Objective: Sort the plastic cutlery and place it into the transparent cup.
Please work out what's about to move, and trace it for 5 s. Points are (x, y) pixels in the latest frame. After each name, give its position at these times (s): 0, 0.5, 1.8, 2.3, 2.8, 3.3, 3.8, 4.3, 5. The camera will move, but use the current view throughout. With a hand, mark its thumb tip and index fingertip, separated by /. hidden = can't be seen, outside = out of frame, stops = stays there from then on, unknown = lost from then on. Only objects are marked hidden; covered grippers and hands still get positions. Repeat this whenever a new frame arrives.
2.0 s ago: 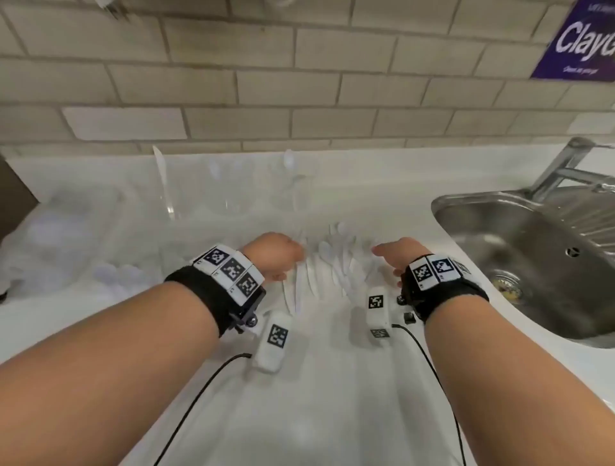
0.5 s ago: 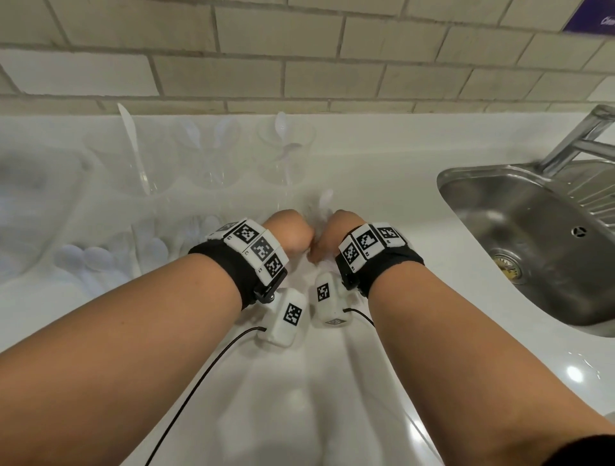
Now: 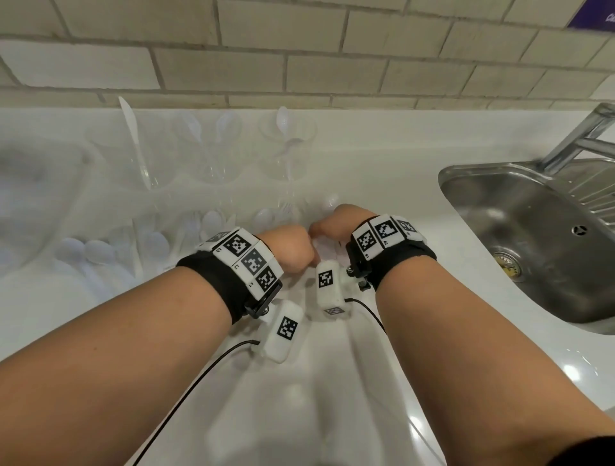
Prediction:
bunch of white plastic cutlery: (322, 213) (310, 219) (284, 149) (262, 157) (145, 181) (51, 182) (61, 201) (67, 214) (62, 226)
few white plastic knives: hidden hidden hidden hidden hidden hidden hidden (100, 183) (83, 153)
left hand: (317, 252)/(306, 258) (306, 251)/(311, 258) (264, 183)/(297, 188) (210, 153)/(263, 186) (182, 161)/(190, 169) (103, 172)/(92, 180) (107, 184)/(115, 172) (87, 181)/(123, 184) (98, 197)/(106, 212)
right hand: (316, 238)/(330, 239) (307, 255)/(323, 244) (258, 183)/(253, 163) (246, 198)/(237, 175) (145, 267)/(141, 259) (84, 281)/(108, 264) (53, 158)/(78, 177) (89, 147)/(107, 165) (46, 182)/(53, 174)

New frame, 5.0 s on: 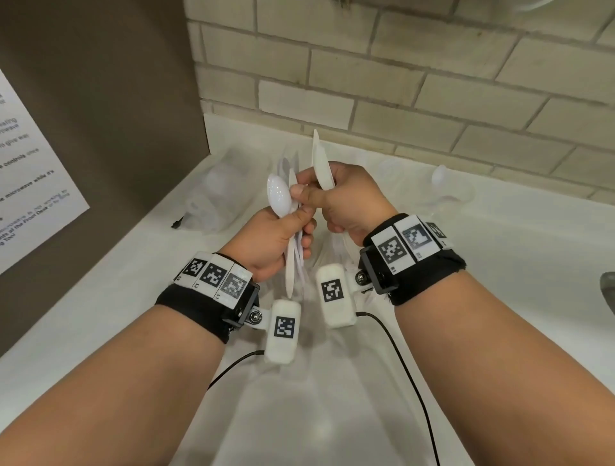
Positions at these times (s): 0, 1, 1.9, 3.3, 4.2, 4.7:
bunch of white plastic cutlery: (289, 219) (249, 203) (268, 207) (294, 196) (302, 197) (290, 211)
few white plastic knives: (323, 173) (350, 87) (311, 158) stops
few white plastic forks: hidden hidden hidden (324, 177) (329, 188) (385, 175)
left hand: (314, 205)/(314, 217) (269, 184)/(267, 199) (287, 189)/(291, 206) (317, 204)/(298, 195) (307, 188)/(321, 190) (294, 193)/(302, 195)
right hand: (295, 186)/(299, 182) (344, 83)/(341, 64) (317, 117)/(310, 109) (293, 182)/(313, 184) (325, 175)/(330, 169) (383, 171)/(387, 155)

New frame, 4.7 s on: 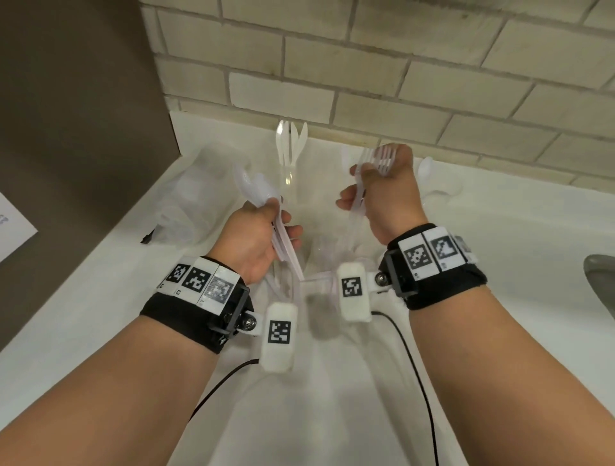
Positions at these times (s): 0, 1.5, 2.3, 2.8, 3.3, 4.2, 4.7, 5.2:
bunch of white plastic cutlery: (272, 219) (342, 224) (470, 147) (426, 180) (435, 185) stops
white plastic fork: hidden hidden hidden hidden hidden outside (411, 301) hidden
second bunch of white plastic cutlery: (322, 269) (322, 269) (322, 269) (351, 272) (365, 274) (371, 278) (368, 281) (360, 280)
left hand: (275, 199)/(284, 201) (350, 233)/(362, 244) (325, 239)/(316, 220) (341, 297)/(329, 258) (372, 303)/(339, 256) (362, 314)/(343, 265) (349, 287)/(336, 250) (339, 278)/(349, 261)
right hand: (371, 171)/(374, 153) (342, 202)/(342, 157) (506, 136)/(498, 102) (458, 158)/(442, 140) (448, 184)/(455, 188) (512, 431)/(554, 434) (411, 288)/(416, 293) (366, 262)/(366, 258)

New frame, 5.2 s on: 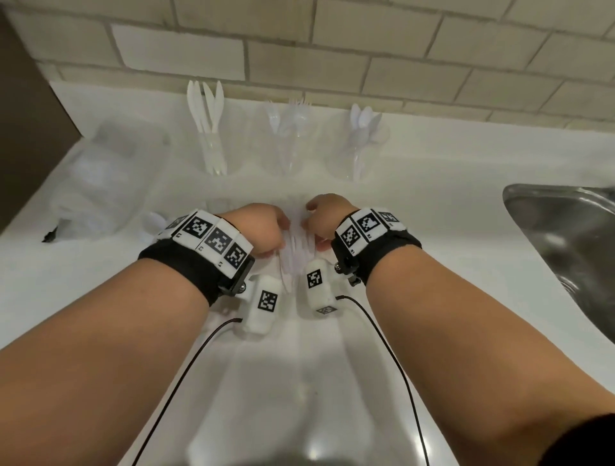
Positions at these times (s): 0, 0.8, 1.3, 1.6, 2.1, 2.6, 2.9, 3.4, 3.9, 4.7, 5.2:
second bunch of white plastic cutlery: (296, 240) (282, 213) (285, 108) (253, 142) (253, 146) (217, 173) (188, 152) (167, 178) (167, 199) (179, 187) (172, 197)
left hand: (277, 243)/(287, 225) (279, 233)/(285, 231) (246, 178)/(281, 210) (231, 169)/(273, 177) (221, 162)/(270, 172) (273, 182)/(276, 185) (276, 174)/(268, 193) (222, 157)/(216, 177) (219, 178)/(224, 210) (238, 184)/(229, 201) (241, 191)/(226, 205)
right hand: (303, 222)/(304, 219) (297, 246)/(293, 224) (276, 158)/(269, 131) (239, 183)/(237, 153) (227, 176)/(230, 172) (207, 233)/(202, 221) (213, 253)/(229, 244) (201, 133)/(219, 121) (195, 143)/(201, 141) (213, 107)/(220, 123) (218, 100)/(221, 100)

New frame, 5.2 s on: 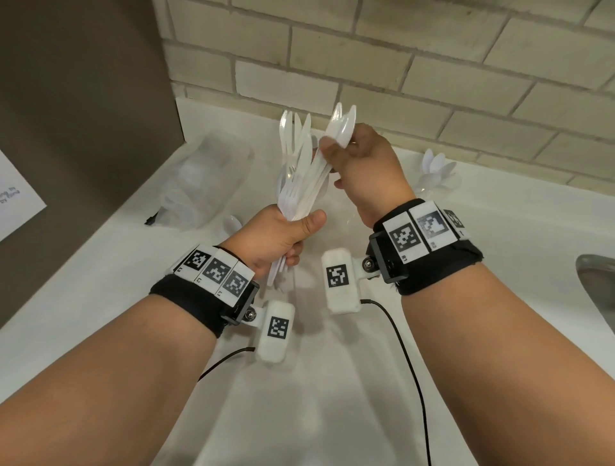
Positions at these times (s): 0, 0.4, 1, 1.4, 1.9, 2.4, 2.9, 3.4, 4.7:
second bunch of white plastic cutlery: (289, 211) (287, 216) (242, 189) (246, 195) (276, 200) (284, 203) stops
bunch of white plastic knives: (324, 159) (347, 134) (324, 67) (293, 138) stops
bunch of white plastic forks: hidden hidden hidden hidden hidden hidden hidden (339, 168) (310, 174)
left hand: (325, 213)/(307, 223) (324, 224)/(304, 232) (267, 181)/(250, 213) (269, 179)/(254, 211) (304, 193)/(286, 224) (306, 193)/(314, 207) (305, 184)/(308, 206) (300, 186)/(311, 203) (318, 197)/(313, 207)
right hand: (324, 135)/(324, 135) (346, 110)/(341, 113) (324, 74)/(323, 61) (305, 110)/(311, 104) (286, 133)/(286, 121) (333, 135)/(324, 151) (302, 176)/(303, 184) (358, 147)/(349, 133) (295, 173)/(297, 170)

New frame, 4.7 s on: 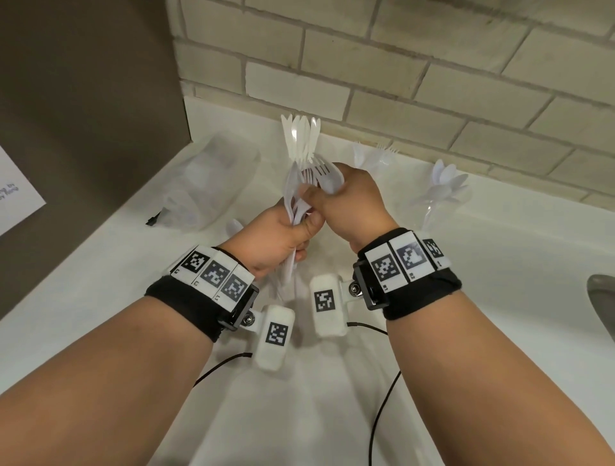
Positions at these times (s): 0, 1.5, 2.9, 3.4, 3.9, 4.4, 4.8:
second bunch of white plastic cutlery: (294, 211) (297, 215) (276, 199) (284, 203) (324, 216) (348, 246) (457, 174)
bunch of white plastic forks: (317, 183) (331, 177) (408, 90) (367, 165) stops
left hand: (324, 207)/(319, 217) (312, 214)/(327, 225) (292, 176)/(298, 207) (315, 208)/(302, 210) (341, 212)/(350, 225) (370, 270)/(358, 273) (337, 270)/(332, 243)
right hand: (302, 180)/(304, 178) (320, 172)/(325, 172) (396, 79)/(406, 76) (367, 126)/(384, 115) (357, 152)/(355, 144) (348, 226)/(361, 227) (475, 145)/(486, 152)

